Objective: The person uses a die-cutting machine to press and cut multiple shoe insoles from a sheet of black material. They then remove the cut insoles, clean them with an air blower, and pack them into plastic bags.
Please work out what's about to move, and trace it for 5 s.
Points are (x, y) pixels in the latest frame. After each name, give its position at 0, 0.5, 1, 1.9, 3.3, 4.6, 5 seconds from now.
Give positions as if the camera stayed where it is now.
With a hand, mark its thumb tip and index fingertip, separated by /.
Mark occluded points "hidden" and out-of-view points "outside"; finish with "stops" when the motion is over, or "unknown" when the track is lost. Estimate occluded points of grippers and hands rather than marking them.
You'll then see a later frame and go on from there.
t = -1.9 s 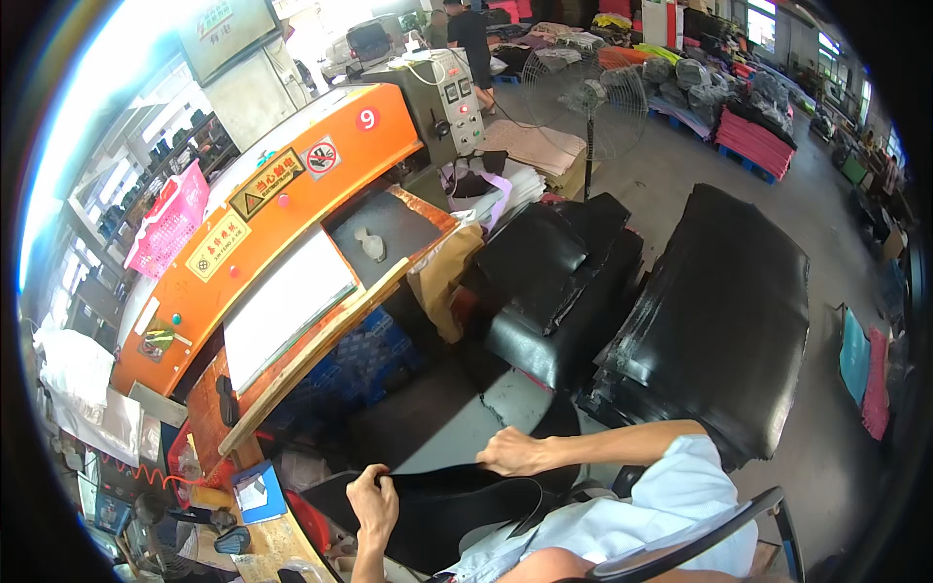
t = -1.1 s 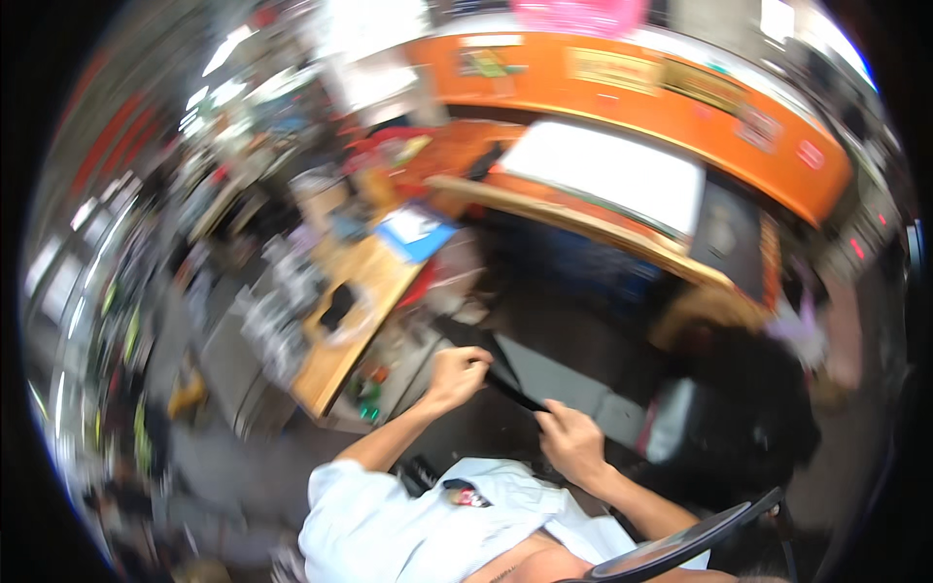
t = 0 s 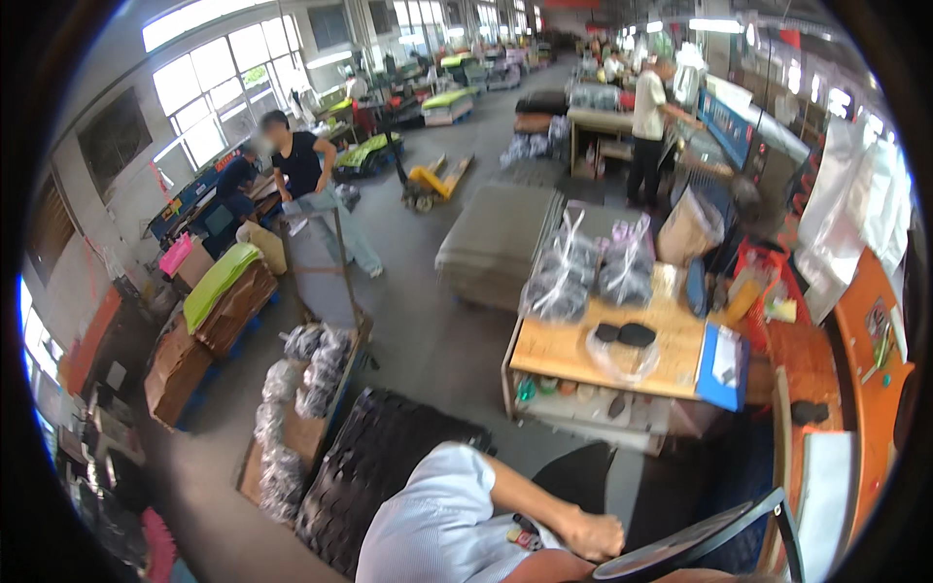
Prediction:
large black material sheet: (580, 478) (580, 492) (705, 554) (776, 545) (784, 543) (805, 532) (797, 529)
left hand: (601, 561)/(601, 552) (624, 558)/(617, 550) (679, 547)/(674, 539) (738, 527)/(743, 522) (759, 457)/(753, 450) (793, 435)/(784, 440) (835, 437)/(826, 427)
right hand: (615, 568)/(628, 571) (642, 566)/(651, 562) (745, 541)/(743, 549) (786, 554)/(785, 556) outside outside unknown

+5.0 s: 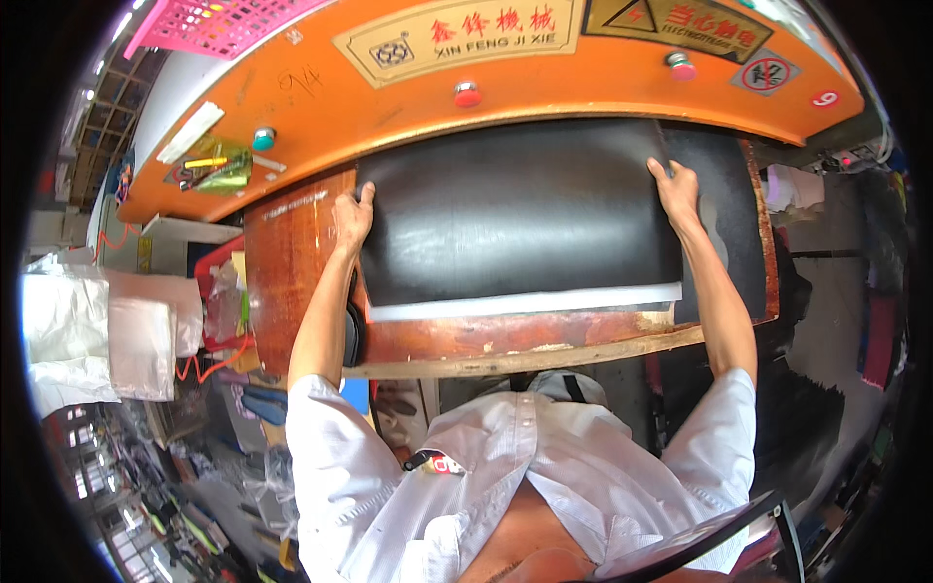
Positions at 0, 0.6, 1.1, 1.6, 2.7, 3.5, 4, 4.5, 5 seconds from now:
large black material sheet: (518, 216) (510, 201) (510, 198) (508, 193) (521, 186) (497, 180) stops
grey insole-shaped cutting die: (710, 236) (710, 236) (710, 236) (710, 236) (706, 212) (361, 215) stops
wooden sliding press table with white cutting board: (510, 262) (510, 262) (510, 262) (510, 262) (510, 262) (510, 262) (488, 240) (492, 230) (487, 201)
left hand: (372, 193)/(361, 208) (375, 262)/(382, 272) (485, 268)/(495, 279) (480, 259)/(494, 269) (353, 287)/(368, 296) (388, 287)/(385, 300) (389, 314)/(391, 322) (397, 280)/(397, 278) (391, 228)/(392, 233)
right hand: (650, 170)/(657, 175) (656, 219)/(673, 217) (544, 266)/(540, 243) (550, 267)/(542, 248) (700, 243)/(714, 213) (391, 254)/(400, 217) (382, 255)/(396, 219) (682, 141)/(677, 145) (597, 192)/(596, 191)

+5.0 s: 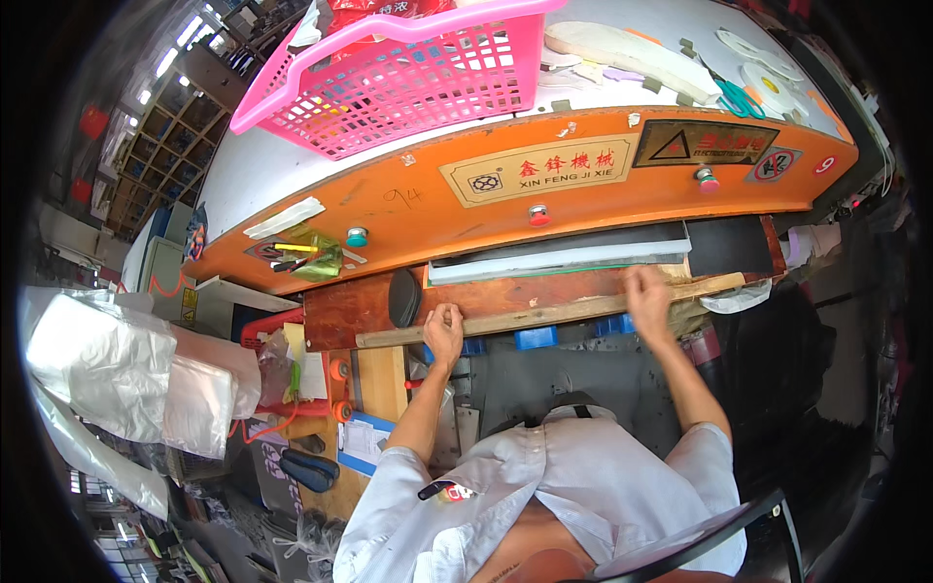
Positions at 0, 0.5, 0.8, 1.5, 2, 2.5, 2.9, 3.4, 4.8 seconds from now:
grey insole-shaped cutting die: (449, 287) (449, 287) (449, 287) (486, 348) (489, 317) (490, 298) (492, 297) (496, 288) (492, 266)
wooden sliding press table with white cutting board: (542, 284) (536, 301) (498, 354) (498, 354) (523, 344) (540, 330) (540, 330) (540, 330) (537, 293)
black cut insole: hidden hidden hidden hidden hidden hidden (469, 313) (453, 299) (407, 350)
left hand: (455, 307)/(455, 312) (459, 311)/(458, 313) (445, 337)/(439, 315) (473, 396)/(457, 374) (480, 415)/(480, 414) (482, 309)/(491, 311) (461, 314)/(460, 300) (460, 299)/(451, 291) (468, 338)/(468, 334)
right hand: (632, 272)/(631, 271) (579, 301)/(582, 298) (517, 334)/(535, 312) (502, 386)/(519, 353) (499, 345)/(515, 314) (499, 319)/(511, 299) (497, 324)/(508, 303) (493, 325)/(511, 294) (611, 227)/(613, 230)

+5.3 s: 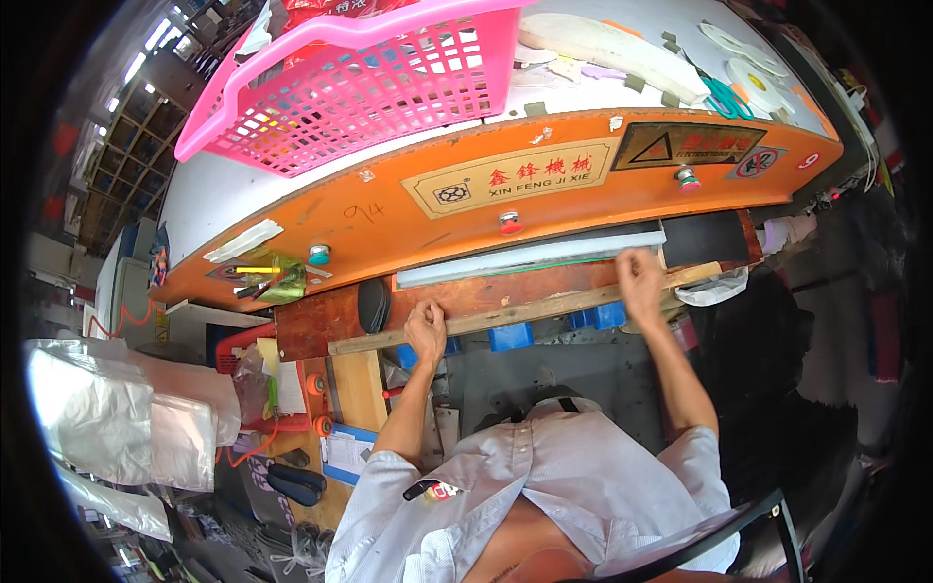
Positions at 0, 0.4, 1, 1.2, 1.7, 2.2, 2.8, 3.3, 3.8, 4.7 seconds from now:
grey insole-shaped cutting die: (463, 279) (463, 279) (463, 279) (469, 304) (522, 333) (498, 284) hidden hidden (497, 266) (545, 326)
wooden sliding press table with white cutting board: (518, 284) (516, 289) (495, 351) (495, 351) (495, 351) (521, 329) (522, 286) (532, 273) (525, 320) (531, 350)
left hand: (434, 305)/(434, 306) (435, 300)/(434, 302) (443, 323)/(439, 298) (451, 336)/(449, 313) (465, 383)/(460, 361) (474, 390)/(476, 381) (457, 305)/(458, 303) (455, 295)/(454, 294) (472, 338)/(468, 324) (502, 378)/(495, 356)
right hand: (623, 253)/(623, 254) (561, 291)/(564, 288) (477, 328)/(499, 298) (455, 340)/(477, 306) (516, 373)/(535, 339) (495, 318)/(515, 286) (650, 219)/(648, 223) (568, 290)/(570, 277) (558, 326)/(568, 311) (540, 370)/(559, 334)

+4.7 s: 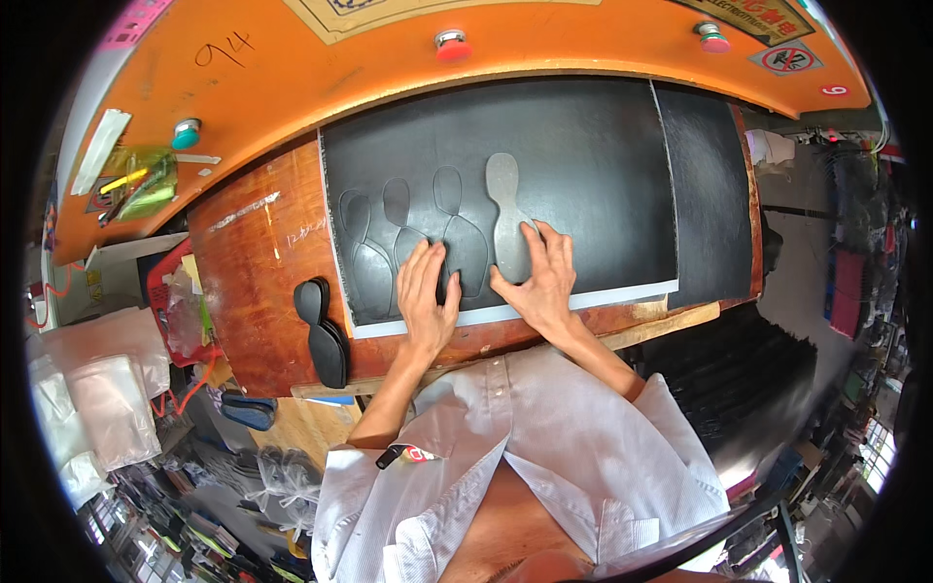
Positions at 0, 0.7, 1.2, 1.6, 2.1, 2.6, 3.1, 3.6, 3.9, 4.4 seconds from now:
grey insole-shaped cutting die: (509, 219) (521, 134) (521, 134) (521, 134) (501, 169) (581, 201) (545, 164) (543, 112) hidden hidden
wooden sliding press table with white cutting board: (488, 245) (487, 179) (503, 152) (500, 154) (504, 231) (504, 231) (515, 220) (504, 174) (519, 152) (505, 152)
left hand: (451, 280)/(441, 253) (430, 220)/(429, 212) (416, 167)/(414, 167) (422, 164)/(420, 167) (458, 187)/(449, 151) (487, 259)/(475, 222) (474, 297)/(475, 286) (461, 202)/(459, 198) (453, 167)/(449, 168) (457, 165)/(453, 164)
right hand: (500, 271)/(526, 226) (679, 61)/(684, 65) (574, 170)/(581, 154) (566, 170)/(566, 161) (478, 195)/(510, 155) (559, 256)/(578, 214) (519, 207)/(550, 166) (662, 67)/(668, 65) (602, 159)/(604, 147) (571, 173)/(573, 161)

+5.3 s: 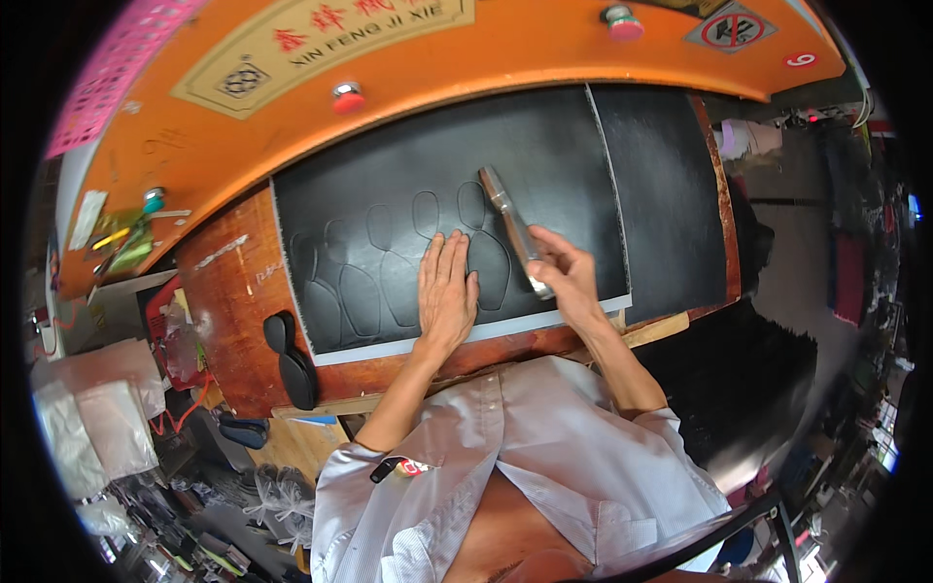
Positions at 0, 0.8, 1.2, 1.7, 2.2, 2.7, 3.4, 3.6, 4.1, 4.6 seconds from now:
grey insole-shaped cutting die: (515, 230) (518, 176) (518, 180) (519, 183) (520, 187) (546, 265) (569, 214) (571, 190) hidden hidden
wooden sliding press table with white cutting board: (464, 262) (459, 233) (456, 207) (456, 202) (474, 270) (483, 287) (487, 273) (485, 255) (464, 193) (454, 180)
left hand: (471, 274)/(462, 237) (437, 294)/(438, 287) (423, 229)/(421, 223) (422, 214)/(416, 209) (455, 278)/(447, 259) (516, 295)/(509, 260) (460, 347)/(461, 336) (457, 314)/(459, 307) (425, 210)/(423, 205) (426, 201)/(423, 198)
right hand: (525, 268)/(531, 231) (522, 190)/(547, 163) (604, 156)/(606, 144) (539, 217)/(545, 197) (548, 270)/(568, 246) (552, 299)/(562, 263) (556, 256)/(588, 223) (565, 217)/(597, 185) (602, 169)/(604, 160) (531, 200)/(537, 183)

